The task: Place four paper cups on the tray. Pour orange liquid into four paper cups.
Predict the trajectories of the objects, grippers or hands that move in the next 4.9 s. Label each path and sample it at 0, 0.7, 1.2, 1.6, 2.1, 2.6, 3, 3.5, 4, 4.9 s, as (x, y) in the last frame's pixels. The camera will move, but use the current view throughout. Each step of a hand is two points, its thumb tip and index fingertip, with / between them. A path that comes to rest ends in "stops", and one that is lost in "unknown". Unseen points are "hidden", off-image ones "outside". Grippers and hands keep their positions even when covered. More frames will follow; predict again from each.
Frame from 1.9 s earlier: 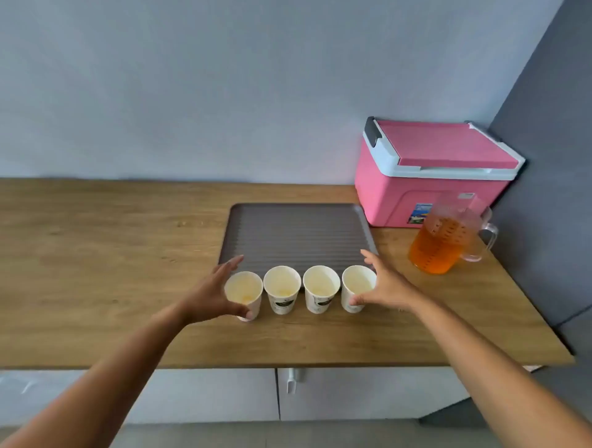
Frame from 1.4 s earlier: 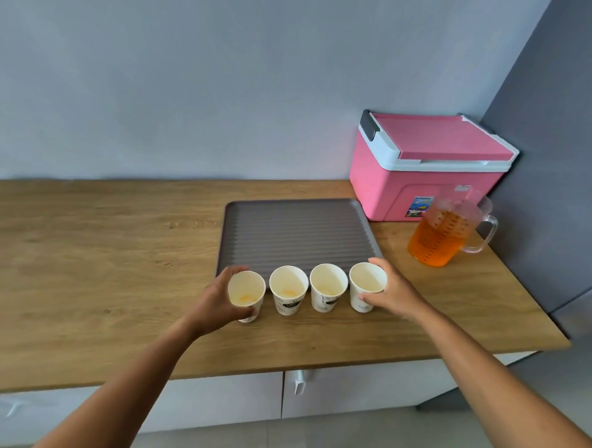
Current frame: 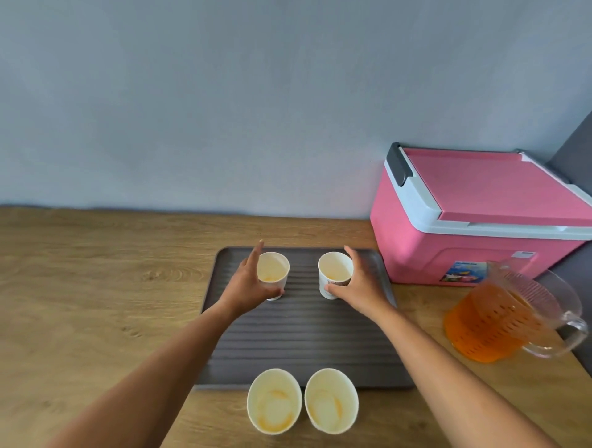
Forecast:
white paper cup: (275, 402) (275, 402) (276, 399) (264, 347) (274, 319) stops
white paper cup: (331, 401) (331, 401) (331, 400) (339, 354) (339, 321) stops
clear measuring pitcher: (504, 314) (504, 314) (504, 314) (504, 314) (504, 314) (504, 314) (504, 314) (504, 314) (504, 314) (499, 336)
left hand: (283, 291)/(261, 242) (273, 442)/(260, 341) outside/(273, 376) (273, 374)/(257, 324) (286, 341)/(265, 300) (284, 353)/(257, 291) (291, 332)/(282, 301) (458, 319)/(447, 296) (519, 270)/(517, 279) (498, 281)/(504, 280)
right hand: (325, 288)/(345, 247) (331, 427)/(346, 341) (313, 443)/(339, 371) (325, 381)/(348, 337) (326, 339)/(347, 298) (326, 347)/(364, 292) (374, 346)/(380, 330) outside outside/(581, 303) (559, 297)/(538, 308)

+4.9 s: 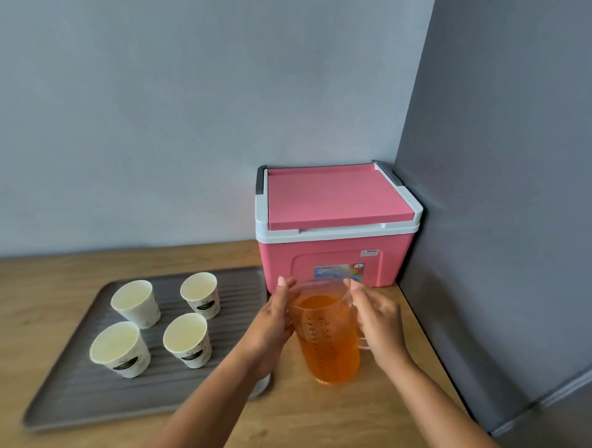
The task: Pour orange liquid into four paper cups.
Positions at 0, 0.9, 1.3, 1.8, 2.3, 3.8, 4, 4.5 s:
white paper cup: (189, 339) (189, 339) (190, 337) (187, 324) (187, 328) (193, 337) stops
clear measuring pitcher: (326, 331) (265, 326) (257, 335) (257, 330) (257, 327) (267, 329) stops
left hand: (288, 278)/(307, 277) (207, 340)/(169, 292) (203, 351)/(176, 314) (199, 338)/(178, 303) (196, 341)/(176, 306) (204, 351)/(183, 314) stops
right hand: (355, 286)/(345, 299) (278, 273)/(269, 271) (261, 278)/(253, 283) (250, 274)/(236, 275) (242, 273)/(232, 276) (237, 280)/(247, 286) (236, 280)/(252, 285) (234, 282)/(242, 290)

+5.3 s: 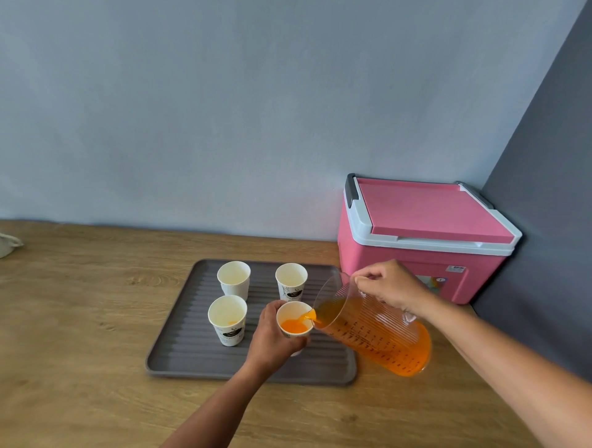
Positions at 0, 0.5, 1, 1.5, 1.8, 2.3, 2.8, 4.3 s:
clear measuring pitcher: (371, 326) (371, 326) (371, 326) (369, 327) (369, 328) (369, 329) (368, 327) (349, 314)
left hand: (310, 339)/(289, 302) (310, 340)/(288, 304) (310, 341)/(288, 305) (309, 344)/(287, 309) (308, 345)/(288, 310) (309, 343)/(288, 309) (308, 340)/(287, 306) (286, 319)/(274, 283)
right hand: (356, 280)/(358, 287) (352, 280)/(349, 287) (351, 281)/(348, 288) (350, 283)/(343, 285) (350, 283)/(343, 284) (351, 283)/(345, 285) (355, 282)/(347, 283) (357, 260)/(349, 261)

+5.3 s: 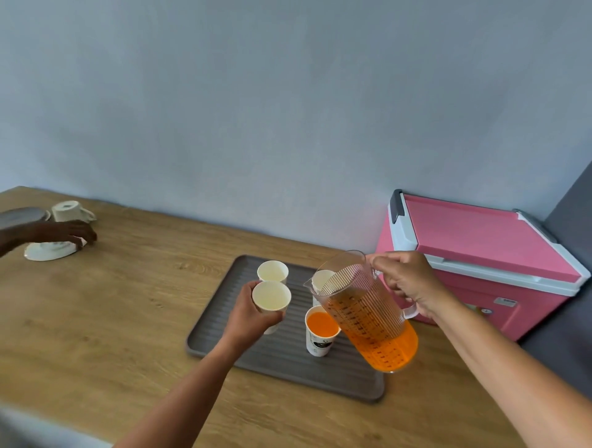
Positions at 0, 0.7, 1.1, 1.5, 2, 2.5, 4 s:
white paper cup: (271, 304) (289, 299) (289, 299) (289, 300) (289, 305) stops
clear measuring pitcher: (364, 313) (364, 299) (366, 296) (366, 296) (368, 299) stops
left hand: (284, 317)/(264, 286) (302, 312)/(284, 276) (303, 313)/(285, 276) (303, 314)/(285, 276) (304, 318)/(287, 280) stops
right hand: (371, 259)/(363, 261) (355, 246)/(352, 253) (349, 246)/(347, 254) (342, 246)/(345, 257) (338, 248)/(340, 255) stops

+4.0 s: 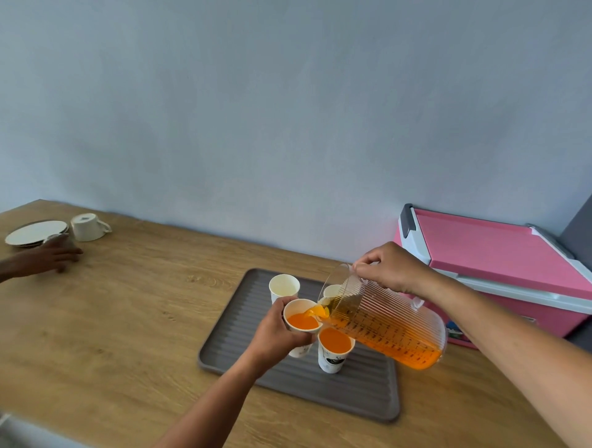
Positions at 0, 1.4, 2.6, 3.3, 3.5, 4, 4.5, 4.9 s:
white paper cup: (284, 287) (284, 287) (284, 287) (284, 287) (283, 285) (285, 278) (304, 261) (308, 274)
white paper cup: (302, 324) (303, 324) (283, 330) (283, 337) stops
clear measuring pitcher: (385, 318) (382, 320) (377, 313) (377, 304) (372, 301) (374, 297) (379, 276) (388, 277)
left hand: (317, 338)/(301, 299) (316, 337)/(299, 300) (294, 345)/(279, 312) (288, 302)/(264, 274) (295, 302)/(273, 273) (297, 296)/(282, 267) (321, 281)/(301, 245) (325, 292)/(307, 259)
right hand: (348, 265)/(349, 272) (354, 268)/(354, 279) (386, 258)/(380, 259) (382, 251)/(378, 251) (380, 249)/(377, 250) (380, 246)/(376, 249) (374, 223)/(371, 228) (369, 226)/(368, 235)

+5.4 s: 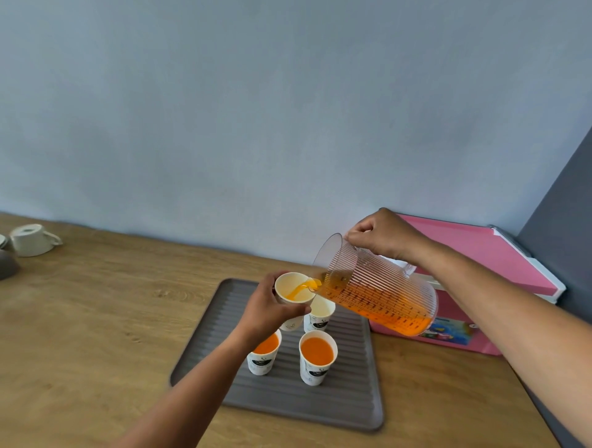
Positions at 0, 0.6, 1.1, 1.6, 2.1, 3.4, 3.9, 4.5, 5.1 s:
white paper cup: (294, 297) (300, 307) (300, 308) (298, 311) (300, 312) (303, 310) (294, 287) (268, 295) (270, 302)
clear measuring pitcher: (376, 286) (386, 294) (387, 295) (385, 295) (387, 296) (386, 302) (367, 295) (367, 296) (358, 295)
left hand: (311, 309)/(292, 272) (319, 317)/(300, 280) (319, 319)/(300, 283) (317, 320)/(297, 284) (319, 322)/(298, 287) (321, 319)/(301, 285) (310, 295)/(290, 265) (280, 303)/(265, 278) (277, 320)/(267, 286)
right hand: (345, 236)/(345, 242) (350, 243)/(357, 251) (349, 246)/(357, 254) (347, 246)/(353, 253) (348, 245)/(356, 252) (357, 245)/(357, 254) (375, 239)/(371, 243) (384, 247)/(381, 259) (379, 250)/(376, 260)

